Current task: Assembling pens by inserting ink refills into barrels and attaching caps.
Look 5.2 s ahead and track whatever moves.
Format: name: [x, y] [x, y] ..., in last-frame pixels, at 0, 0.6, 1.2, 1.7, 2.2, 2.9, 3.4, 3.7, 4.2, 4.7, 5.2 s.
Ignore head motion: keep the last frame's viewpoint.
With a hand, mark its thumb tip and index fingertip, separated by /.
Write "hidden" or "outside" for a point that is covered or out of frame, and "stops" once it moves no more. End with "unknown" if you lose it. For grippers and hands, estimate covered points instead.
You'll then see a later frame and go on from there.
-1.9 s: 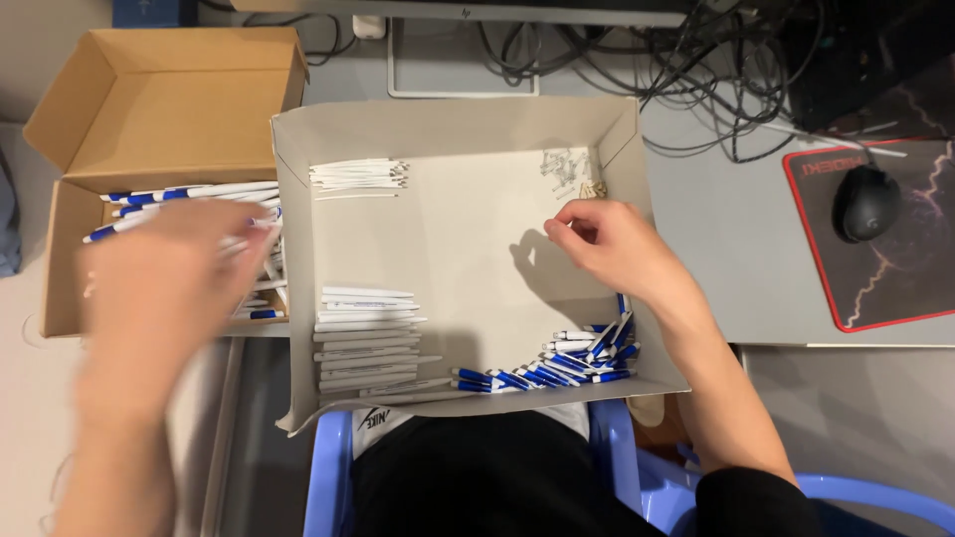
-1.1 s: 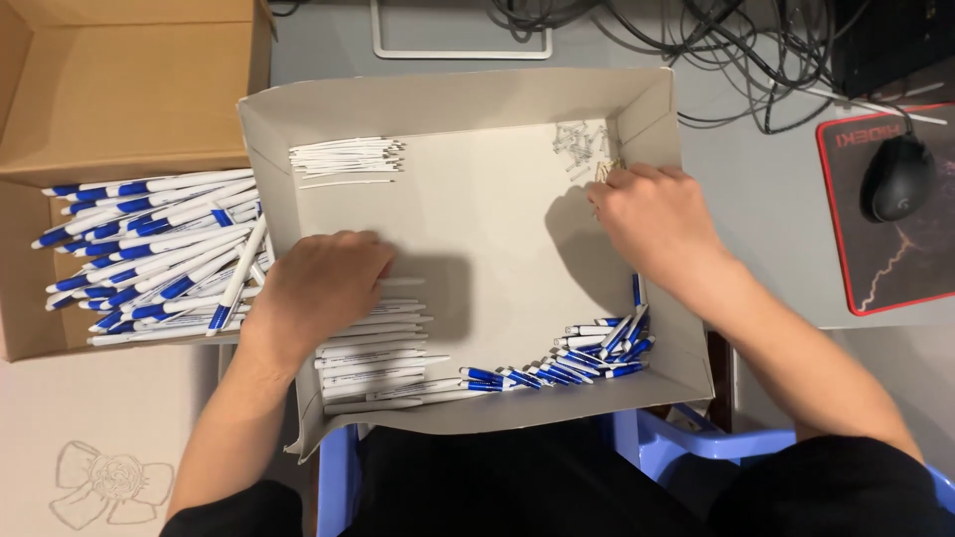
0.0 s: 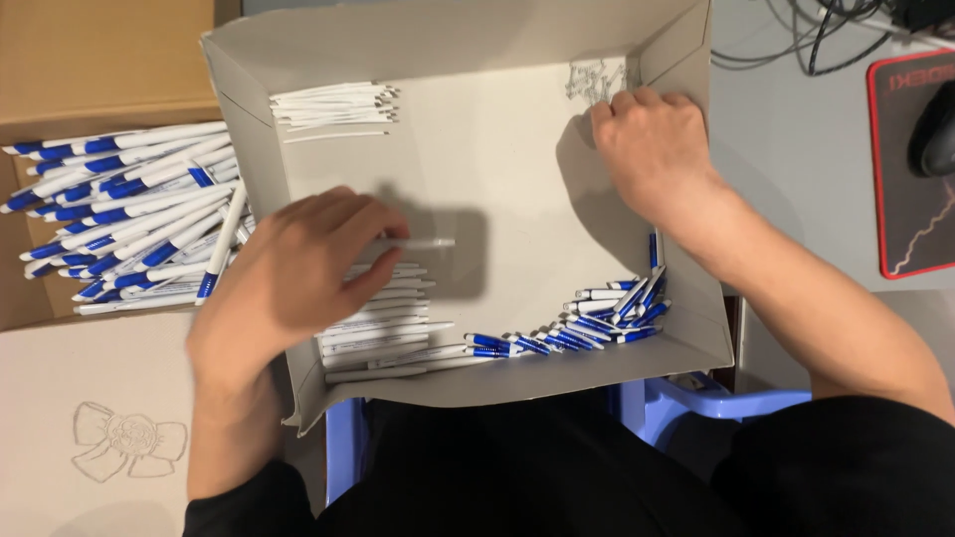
white pen barrel: [397, 245] [407, 273] [425, 248] [418, 230] [407, 228] [466, 208] [406, 138] [372, 108] [396, 132] [418, 154] [436, 218]
thin white ink refill: [336, 136] [336, 136] [336, 136] [336, 136] [336, 136] [336, 136] [353, 131] [363, 128] [377, 124] [452, 154] [509, 219]
small metal spring: hidden hidden hidden hidden hidden [549, 193] [585, 119] [582, 131] [582, 152] [585, 158] [555, 209]
left hand: [390, 249]/[396, 246] [409, 271]/[413, 269] [425, 247]/[421, 246] [414, 228]/[411, 229] [412, 234]/[409, 243] [455, 217]/[467, 198] [408, 172]/[420, 160] [369, 137]/[390, 128] [344, 132]/[343, 132] [431, 178]/[427, 158] [476, 227]/[498, 230]
right hand: [643, 149]/[621, 130] [626, 140]/[614, 133] [589, 176]/[571, 158] [520, 196]/[518, 183] [511, 159]/[521, 156] [562, 197]/[558, 196] [594, 128]/[589, 125] [598, 142]/[596, 143] [602, 165]/[597, 156] [608, 166]/[603, 156] [582, 207]/[573, 203]

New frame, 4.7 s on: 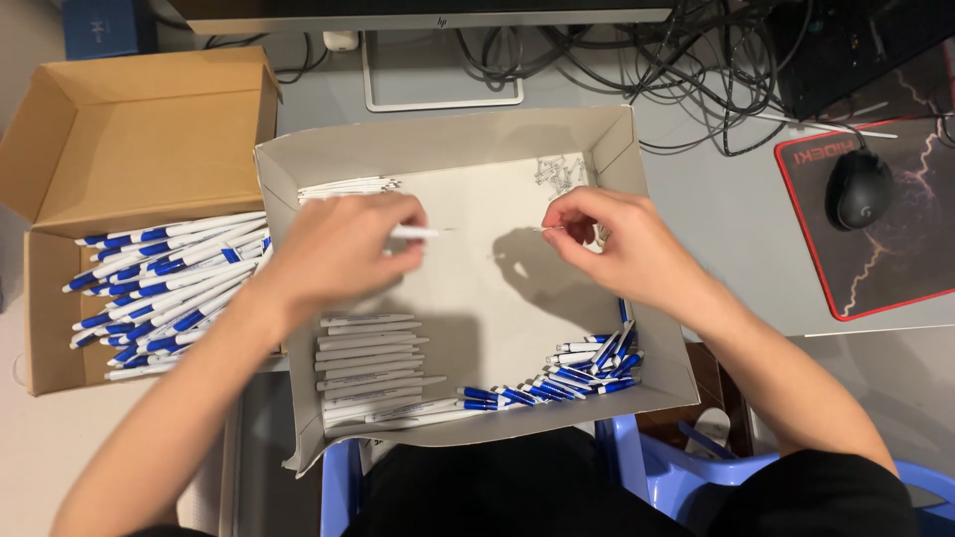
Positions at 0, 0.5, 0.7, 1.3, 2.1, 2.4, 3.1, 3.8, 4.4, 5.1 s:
white pen barrel: [406, 233] [416, 278] [416, 277] [442, 280] [393, 231] [393, 246] [424, 279] [437, 278] [385, 275] [415, 299]
thin white ink refill: [433, 231] [473, 275] [472, 274] [497, 278] [540, 286] [544, 267] [538, 277] hidden hidden hidden
small metal spring: [536, 228] [509, 265] [507, 267] hidden hidden [493, 258] hidden hidden hidden hidden
left hand: [415, 250]/[413, 235] [447, 282]/[464, 283] [446, 281]/[461, 280] [474, 286]/[490, 278] [408, 235]/[424, 220] [392, 256]/[376, 229] [423, 294]/[417, 260] [430, 297]/[449, 275] [358, 309]/[372, 299] [396, 328]/[407, 313]
right hand: [555, 234]/[549, 226] [531, 263]/[521, 260] [531, 268]/[517, 263] [494, 281]/[486, 279] [518, 254]/[503, 225] [517, 259]/[504, 257] [505, 271]/[491, 261] [540, 209]/[526, 196] [577, 238]/[576, 239] [601, 267]/[595, 272]

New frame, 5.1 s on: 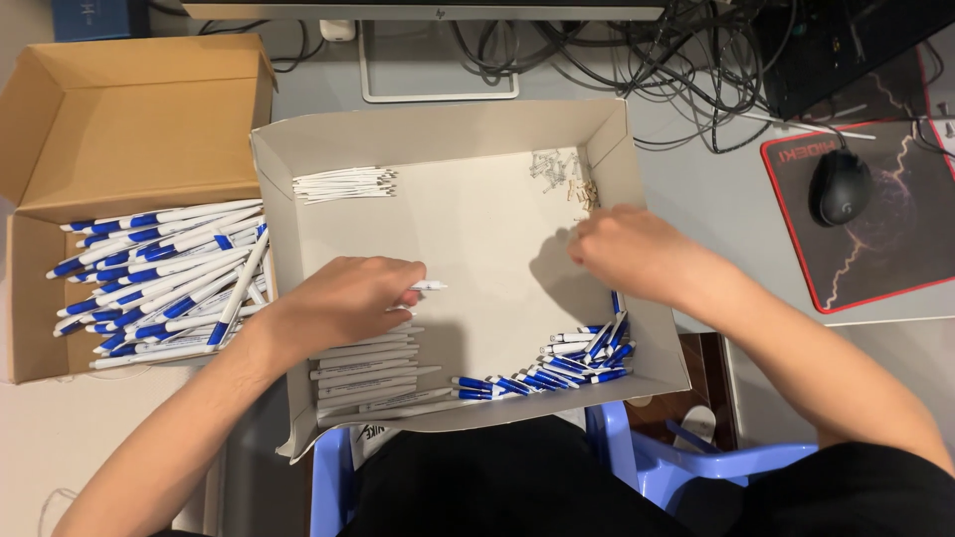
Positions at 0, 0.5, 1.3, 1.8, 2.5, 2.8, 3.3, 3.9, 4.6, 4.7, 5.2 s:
white pen barrel: [415, 286] [493, 354] [492, 320] [516, 336] [517, 337] [439, 229] [435, 251] [438, 267] [435, 268] [435, 267] [442, 272]
blue pen cap with white clip: [475, 383] [475, 383] [488, 348] [502, 346] [496, 302] [491, 260] [497, 281] stops
small beige clicker piece: hidden hidden [553, 248] [548, 248] [553, 246] [562, 244] [535, 263] [528, 267] [528, 265] [524, 264] hidden
left hand: [396, 314]/[407, 300] [466, 375]/[473, 364] [468, 330]/[481, 328] [496, 322]/[496, 330] [505, 315]/[504, 328] [489, 271]/[451, 259] [487, 283]/[439, 284] [481, 276]/[443, 293] [478, 276]/[440, 293] [478, 276]/[440, 293] [484, 282]/[446, 297]
right hand: [597, 258]/[591, 262] [557, 277]/[553, 281] [566, 254]/[549, 253] [562, 248]/[545, 245] [568, 245]/[549, 242] [570, 246]/[562, 241] [544, 267]/[542, 262] [536, 267]/[531, 266] [540, 266]/[532, 265] [538, 265]/[531, 262] [526, 282]/[516, 264]

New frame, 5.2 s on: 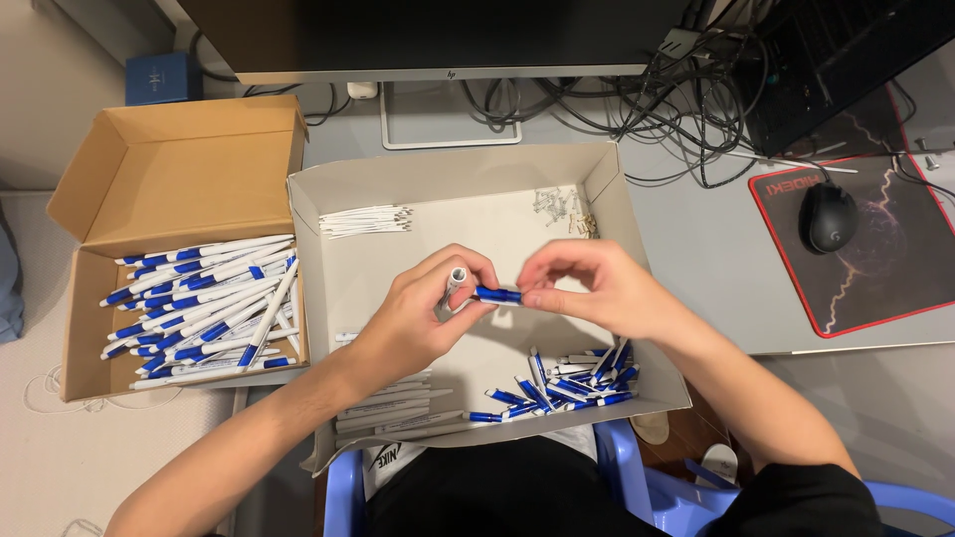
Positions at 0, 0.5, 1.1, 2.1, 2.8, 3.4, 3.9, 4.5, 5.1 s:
white pen barrel: [451, 291] [469, 309] [483, 343] [472, 311] [482, 313] [465, 314] [469, 323] [480, 327] [499, 326]
blue pen cap with white clip: [498, 295] [508, 313] [511, 320] [513, 308] [527, 300] [547, 300] [527, 319] stops
left hand: [488, 300]/[454, 312] [506, 315]/[458, 332] [510, 324]/[476, 346] [506, 314]/[474, 342] [516, 339]/[471, 342] [461, 322]/[471, 306] [473, 332]/[471, 325] [484, 331]/[476, 328] [503, 329]/[491, 321]
right hand: [526, 300]/[517, 284] [523, 331]/[504, 300] [511, 307]/[513, 308] [518, 320]/[505, 299] [522, 305]/[524, 298] [544, 304]/[525, 289] [529, 325]/[507, 310] [524, 327]/[501, 314] [520, 323]/[507, 328]

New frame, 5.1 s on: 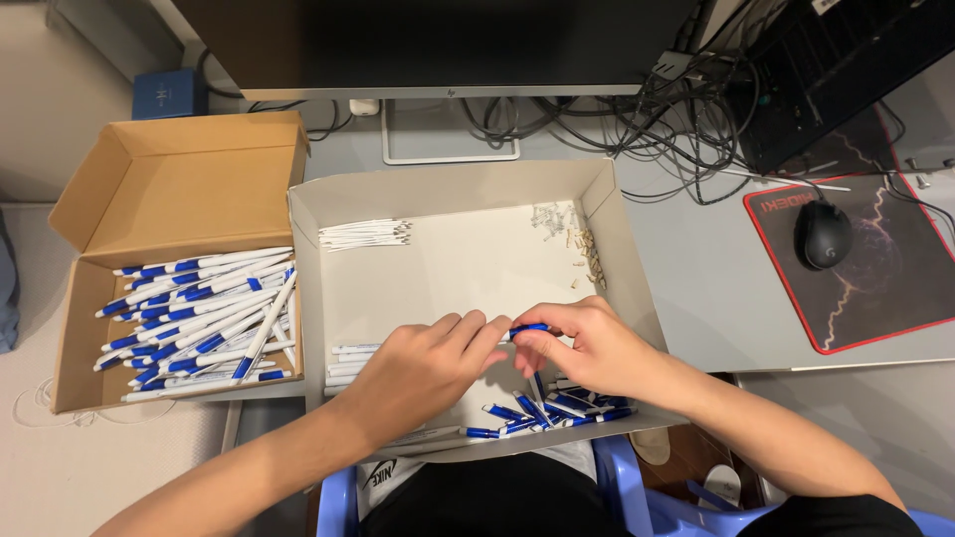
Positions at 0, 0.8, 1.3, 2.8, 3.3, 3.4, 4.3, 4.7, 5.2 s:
white pen barrel: [495, 339] [479, 331] [484, 331] [482, 338] [482, 338] [478, 337] [476, 333] [489, 333] [372, 297]
blue pen cap with white clip: [530, 330] [512, 328] [518, 329] [515, 336] [514, 334] [515, 333] [519, 328] [537, 337] [374, 212]
left hand: [500, 342]/[488, 334] [484, 334]/[476, 324] [483, 333]/[477, 332] [481, 341]/[478, 337] [485, 347]/[483, 333] [480, 351]/[488, 331] [459, 341]/[490, 325] [464, 330]/[496, 319] [386, 286]/[382, 264]
right hand: [517, 336]/[504, 342] [522, 333]/[508, 328] [514, 346]/[498, 305] [523, 343]/[511, 333] [518, 351]/[504, 328] [521, 339]/[505, 330] [526, 324]/[520, 335] [524, 313]/[563, 353] [556, 311]/[538, 304]

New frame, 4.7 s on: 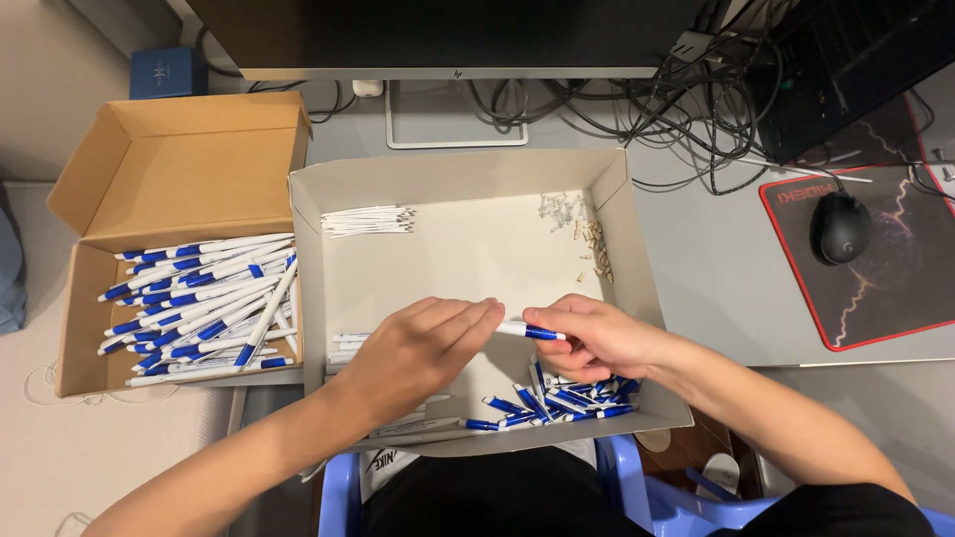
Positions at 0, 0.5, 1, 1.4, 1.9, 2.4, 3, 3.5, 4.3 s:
white pen barrel: [494, 327] [373, 289] [224, 277] [176, 284] hidden hidden hidden hidden hidden
blue pen cap with white clip: [543, 333] [376, 200] [134, 234] [94, 271] hidden hidden hidden hidden hidden
thin white ink refill: hidden hidden hidden hidden hidden hidden [394, 224] [384, 216] [372, 234]
left hand: [468, 323]/[501, 313] [388, 278]/[384, 255] [205, 268]/[130, 213] [162, 275]/[85, 260] [225, 229]/[213, 226] [357, 227]/[366, 231] [365, 236]/[366, 235] [371, 221]/[374, 220] [361, 239]/[367, 237]
right hand: [530, 307]/[569, 349] [563, 305]/[544, 298] [575, 286]/[569, 292] [575, 287]/[569, 291] [576, 286]/[573, 290] [575, 284]/[566, 287] [573, 301]/[571, 298] [578, 284]/[564, 278] [558, 225]/[556, 220]

